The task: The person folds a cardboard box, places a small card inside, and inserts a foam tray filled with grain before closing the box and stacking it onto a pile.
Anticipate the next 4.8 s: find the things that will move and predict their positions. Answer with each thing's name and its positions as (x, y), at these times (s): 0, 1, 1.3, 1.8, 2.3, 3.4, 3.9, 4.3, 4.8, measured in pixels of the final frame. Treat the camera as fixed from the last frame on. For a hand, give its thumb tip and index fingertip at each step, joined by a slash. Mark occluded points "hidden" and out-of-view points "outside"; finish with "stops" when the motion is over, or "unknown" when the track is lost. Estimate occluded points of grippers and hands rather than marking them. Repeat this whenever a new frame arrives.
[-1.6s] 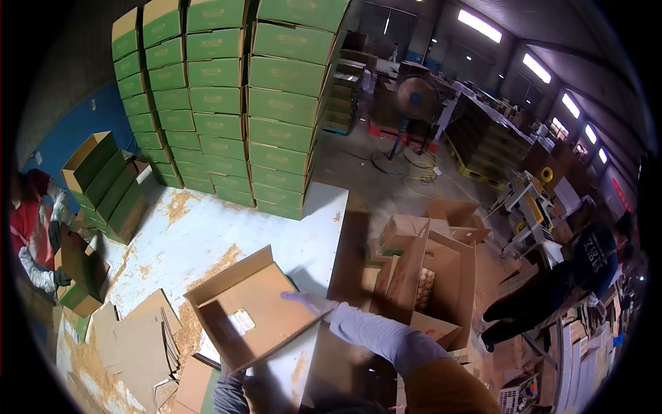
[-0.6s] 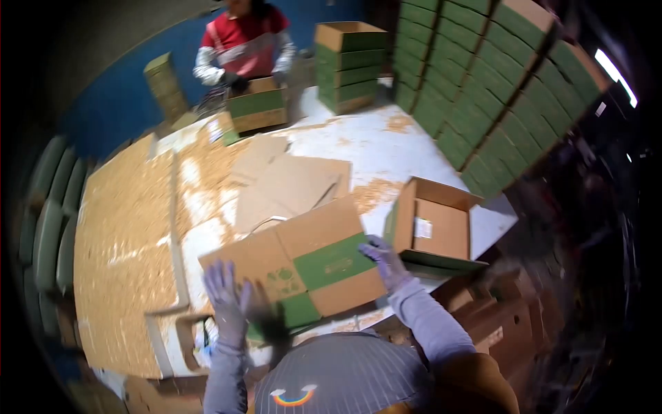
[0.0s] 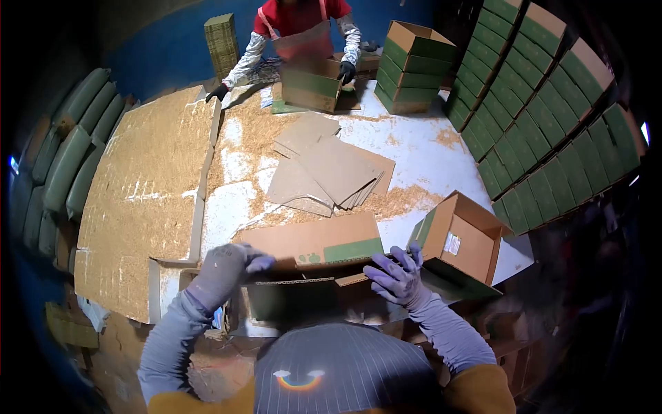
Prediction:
green and brown cardboard box: (316, 271) (324, 274) (327, 258) (336, 261) (330, 273) (314, 273) (316, 261) (309, 266) (309, 266)
foam tray of grain: hidden hidden hidden (180, 230) (181, 213) (314, 269) (315, 270) (315, 270) hidden
brown cardboard sheet: hidden hidden hidden hidden hidden (346, 172) (353, 177) (316, 192) (303, 267)
left hand: (268, 257)/(266, 249) (295, 309)/(305, 277) (261, 241)/(265, 238) (174, 263)/(163, 255) (172, 224)/(167, 244) (277, 265)/(259, 237) (266, 269)/(264, 252) (209, 294)/(202, 292) (205, 272)/(199, 273)
right hand: (371, 274)/(368, 264) (367, 255)/(375, 232) (371, 216)/(360, 199) (367, 218)/(361, 221) (363, 225)/(358, 223) (363, 213)/(359, 215) (375, 196)/(393, 188) (366, 235)/(363, 224) (331, 291)/(328, 276)

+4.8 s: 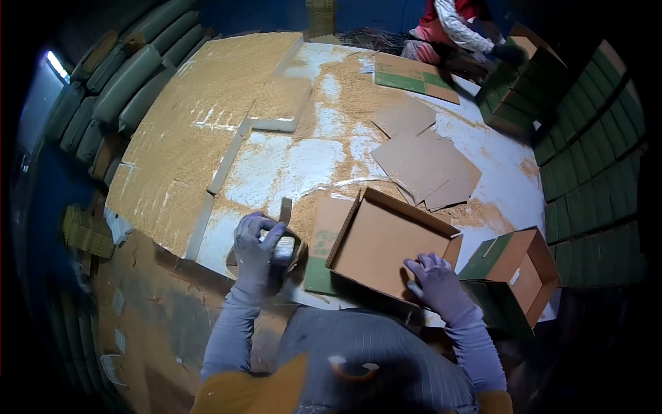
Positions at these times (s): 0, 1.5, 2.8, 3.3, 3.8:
green and brown cardboard box: (393, 252) (537, 374) (527, 277) stops
green and brown cardboard box: (326, 243) (326, 243) (349, 243) (318, 223) (316, 247)
brown cardboard sheet: (391, 252) (537, 377) hidden hidden hidden
left hand: (287, 229)/(279, 227) (483, 258)/(493, 241) (285, 264)/(282, 244) (267, 184)/(263, 161) (278, 207)/(282, 183)
right hand: (407, 284)/(408, 268) (517, 399)/(517, 386) (404, 245)/(421, 237) (422, 242)/(432, 222) (374, 272)/(375, 263)

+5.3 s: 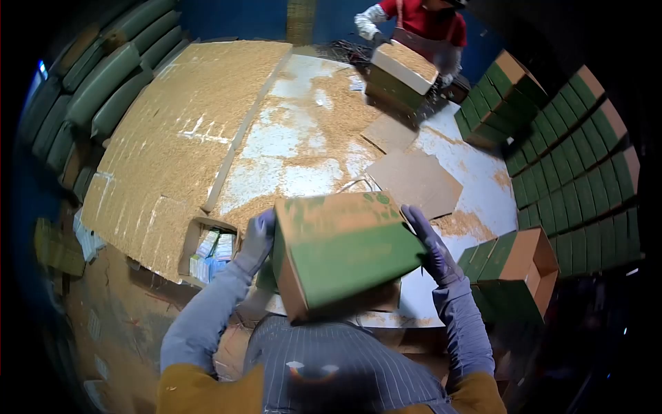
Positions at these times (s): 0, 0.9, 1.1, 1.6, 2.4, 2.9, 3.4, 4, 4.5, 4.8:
green and brown cardboard box: (346, 254) (313, 261) (316, 260) (342, 284) (346, 267) (347, 258) (340, 261) (330, 257) stops
foam tray of grain: (169, 236) (152, 238) (143, 235) (358, 209) (363, 253) (340, 269) (331, 269) (331, 269) hidden hidden
brown cardboard sheet: hidden hidden hidden hidden hidden (431, 178) (415, 179) (365, 192) (325, 259) (329, 258)
left hand: (297, 238)/(301, 220) (150, 256)/(141, 260) (130, 256)/(125, 246) (300, 208)/(305, 194) (316, 240)/(313, 221) (308, 254)/(291, 227) (306, 253)/(300, 228) (211, 250)/(199, 254) (208, 269)/(198, 270) (258, 257)/(254, 240)
right hand: (418, 232)/(407, 208) (395, 222)/(386, 224) (397, 225)/(389, 225) (395, 219)/(385, 218) (400, 227)/(385, 228) (399, 227)/(388, 227) (420, 191)/(442, 176) (400, 240)/(395, 228) (327, 287)/(327, 259) (332, 292)/(331, 263)

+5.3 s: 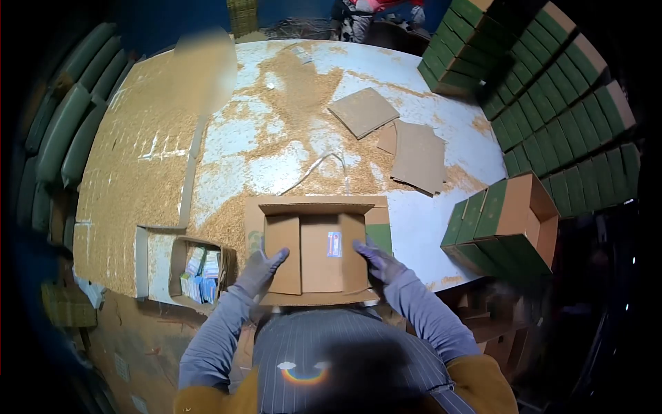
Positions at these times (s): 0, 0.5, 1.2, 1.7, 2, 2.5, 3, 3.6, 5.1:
green and brown cardboard box: (317, 252) (381, 274) (561, 245) (535, 218) stops
green and brown cardboard box: (321, 212) (321, 212) (321, 212) (321, 212) (321, 212) (319, 253) (370, 252) (416, 290) (291, 258)
brown cardboard sheet: (319, 255) (374, 280) (548, 258) (514, 214) hidden hidden hidden hidden hidden
small printed card: (334, 244) (388, 283) (565, 256) (549, 229) (549, 229) hidden hidden hidden hidden
left hand: (286, 249)/(268, 236) (338, 241)/(325, 219) (505, 207)/(492, 186) (448, 212)/(443, 190) (302, 267)/(292, 238) (300, 278)/(289, 247) (270, 217)/(260, 194) (303, 242)/(328, 215) (156, 222)/(148, 218)
right hand: (356, 240)/(365, 236) (413, 298)/(411, 283) (575, 269)/(566, 260) (514, 276)/(510, 268) (391, 252)/(404, 239) (383, 243)/(395, 231) (423, 225)/(429, 208) (382, 256)/(385, 258) (379, 202)/(373, 201)

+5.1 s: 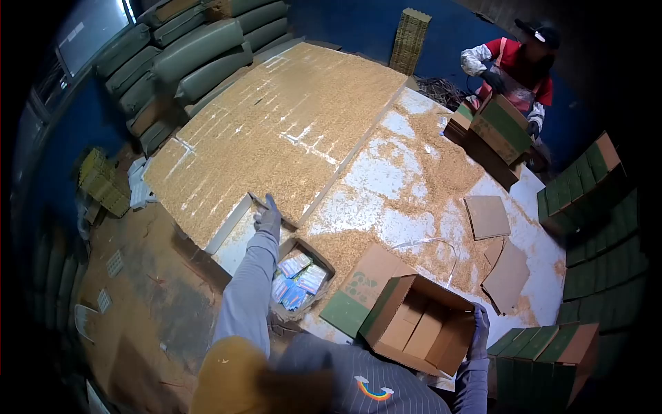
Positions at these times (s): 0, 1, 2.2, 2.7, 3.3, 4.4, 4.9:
green and brown cardboard box: (421, 324) (435, 342) (434, 318) (425, 319) (425, 319) (419, 320) outside
foam tray of grain: (293, 186) (472, 279) (415, 321) (415, 321) hidden hidden hidden
brown cardboard sheet: (507, 276) hidden (473, 249) (500, 244) (416, 318) (411, 318) outside
small printed card: hidden hidden hidden hidden (282, 277) (405, 333) (504, 371)
left hand: (271, 202)/(263, 193) (422, 294)/(443, 269) (410, 315)/(413, 292) (304, 292)/(296, 276) (290, 288)/(277, 290) (393, 309)/(377, 291) (536, 335)/(544, 322)
right hand: (478, 306)/(472, 302) (487, 294)/(480, 289) (482, 256)/(497, 257) (505, 275)/(509, 269) (407, 342)/(411, 311) (441, 340)/(451, 324) outside

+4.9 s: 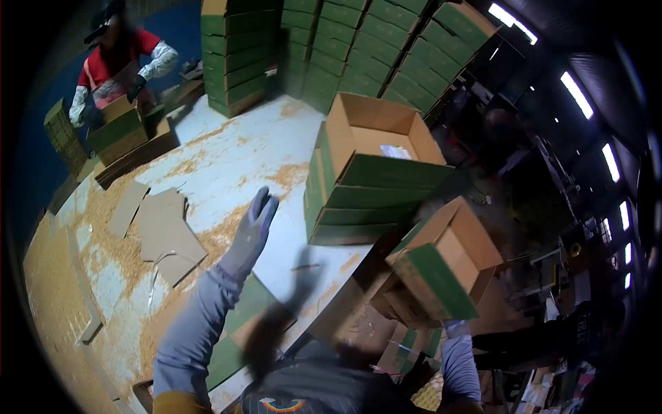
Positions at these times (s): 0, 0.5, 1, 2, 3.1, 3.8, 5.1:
green and brown cardboard box: (447, 259) (431, 123) (398, 121) (300, 198) stops
green and brown cardboard box: (240, 329) (240, 329) (240, 329) (170, 356) (159, 394) (141, 387) (169, 367)
brown cardboard sheet: (455, 259) (399, 134) (385, 133) hidden hidden hidden hidden
small printed card: (308, 258) (404, 150) (392, 149) hidden hidden hidden hidden
left hand: (271, 209)/(266, 189) (331, 147)/(334, 154) (313, 168)/(317, 175) (128, 396)/(114, 386) (165, 381)/(159, 366) outside/(149, 386) unknown
right hand: (457, 275)/(447, 266) (445, 141)/(430, 145) (407, 166)/(394, 165) (200, 308)/(201, 299) (191, 394)/(184, 387) (162, 346)/(160, 311) (158, 308)/(161, 309)

